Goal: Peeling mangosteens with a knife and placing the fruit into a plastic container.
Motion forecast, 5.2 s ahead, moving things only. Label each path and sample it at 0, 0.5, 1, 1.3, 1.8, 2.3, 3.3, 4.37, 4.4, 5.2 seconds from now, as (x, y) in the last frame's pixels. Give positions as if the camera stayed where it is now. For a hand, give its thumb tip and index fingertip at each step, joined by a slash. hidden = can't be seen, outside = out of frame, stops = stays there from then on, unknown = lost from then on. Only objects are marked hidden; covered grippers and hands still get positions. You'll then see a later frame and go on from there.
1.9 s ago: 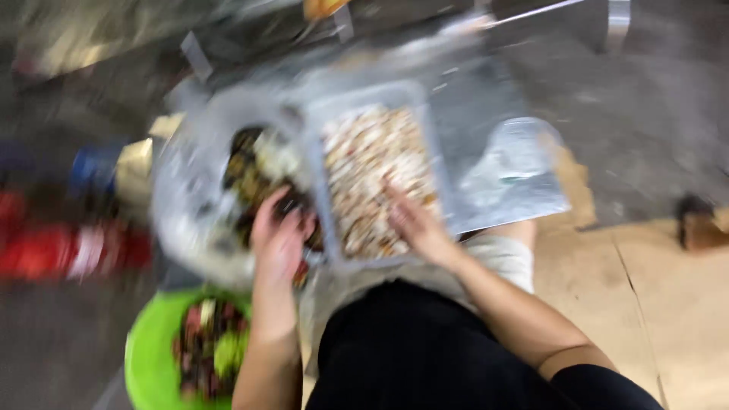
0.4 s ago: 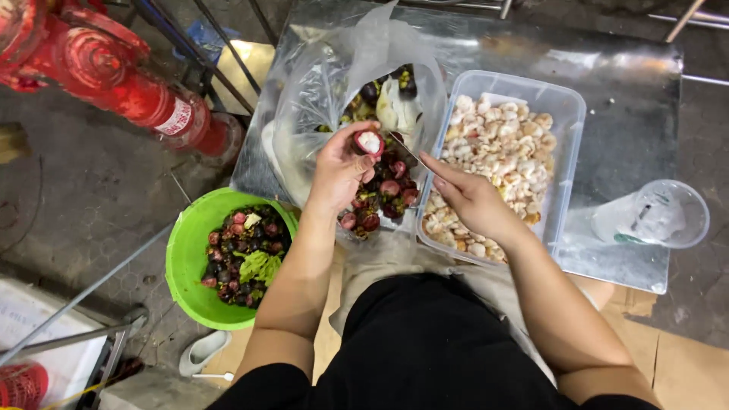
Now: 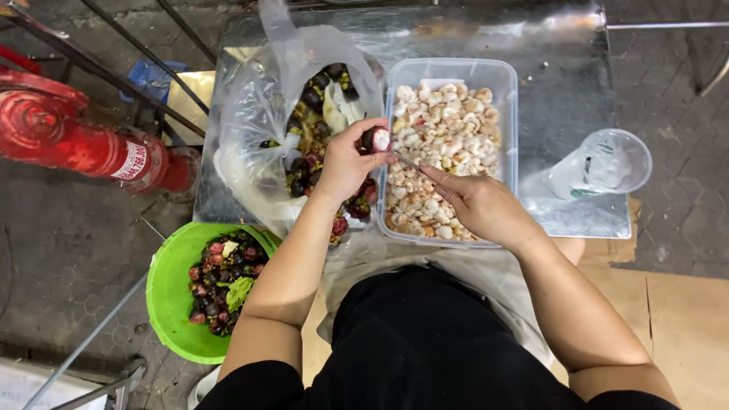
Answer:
paring knife with yellow handle: (415, 167) (475, 163) (474, 169) (482, 161) (479, 184) (471, 188) (403, 162) (323, 171) (324, 165) (361, 174)
dark purple mangosteen: (375, 140) (424, 134) (438, 136) (436, 129) (177, 222) hidden hidden hidden hidden hidden
dark purple mangosteen: hidden hidden hidden hidden hidden hidden (339, 133) (306, 180) (303, 181) (324, 158)
left hand: (392, 158)/(387, 125) (439, 149)/(438, 121) (455, 148)/(448, 122) (450, 145)/(444, 115) (212, 214)/(168, 217) (335, 136)/(331, 122) (328, 134)/(338, 116) (320, 181)/(304, 159) (318, 184)/(302, 161) (343, 172)/(328, 138)
right hand: (437, 194)/(421, 169) (488, 187)/(479, 165) (478, 189)/(474, 165) (490, 189)/(484, 166) (488, 186)/(464, 181) (475, 191)/(464, 183) (416, 180)/(408, 151) (338, 180)/(324, 154) (339, 176)/(325, 151) (394, 198)/(366, 172)

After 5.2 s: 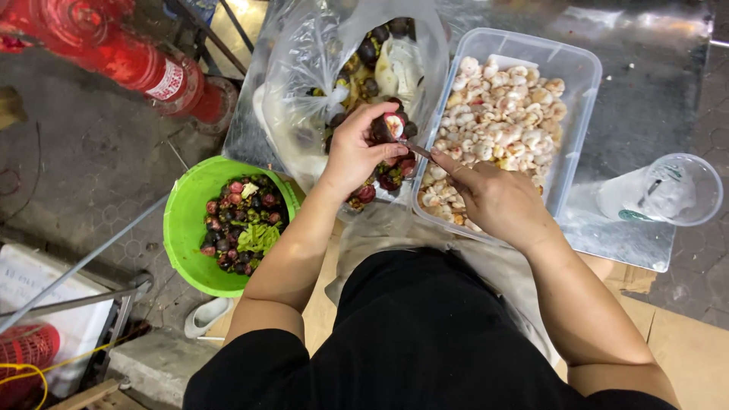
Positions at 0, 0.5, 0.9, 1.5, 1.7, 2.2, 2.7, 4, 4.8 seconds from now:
paring knife with yellow handle: (426, 154) (510, 169) (544, 163) (527, 173) (526, 172) (542, 181) (527, 174) (545, 185) (532, 177)
dark purple mangosteen: (387, 128) (479, 126) (484, 124) (480, 136) (478, 138) (491, 134) (494, 138) (508, 154) (504, 119)
left hand: (404, 147)/(397, 107) (498, 137)/(480, 105) (494, 143)/(492, 115) (495, 158)/(491, 125) (491, 159)/(489, 136) (490, 145)/(500, 121) (506, 148)/(506, 122) (488, 184)/(538, 157) (519, 141)/(515, 108)
right hand: (456, 188)/(433, 153) (504, 192)/(513, 162) (538, 196)/(544, 167) (529, 204)/(530, 173) (529, 205)/(529, 173) (546, 208)/(546, 179) (524, 201)/(526, 172) (574, 224)/(552, 188) (539, 215)/(535, 181)

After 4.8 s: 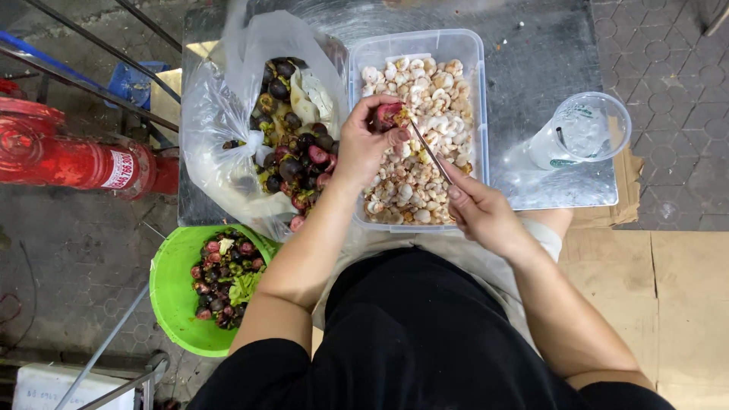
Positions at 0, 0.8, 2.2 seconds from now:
paring knife with yellow handle: (434, 159) (429, 164) (472, 160)
left hand: (408, 133)/(396, 104) (412, 138)/(393, 113) (351, 111)/(341, 89)
right hand: (452, 191)/(441, 161) (437, 189)/(431, 158) (469, 179)/(468, 154)

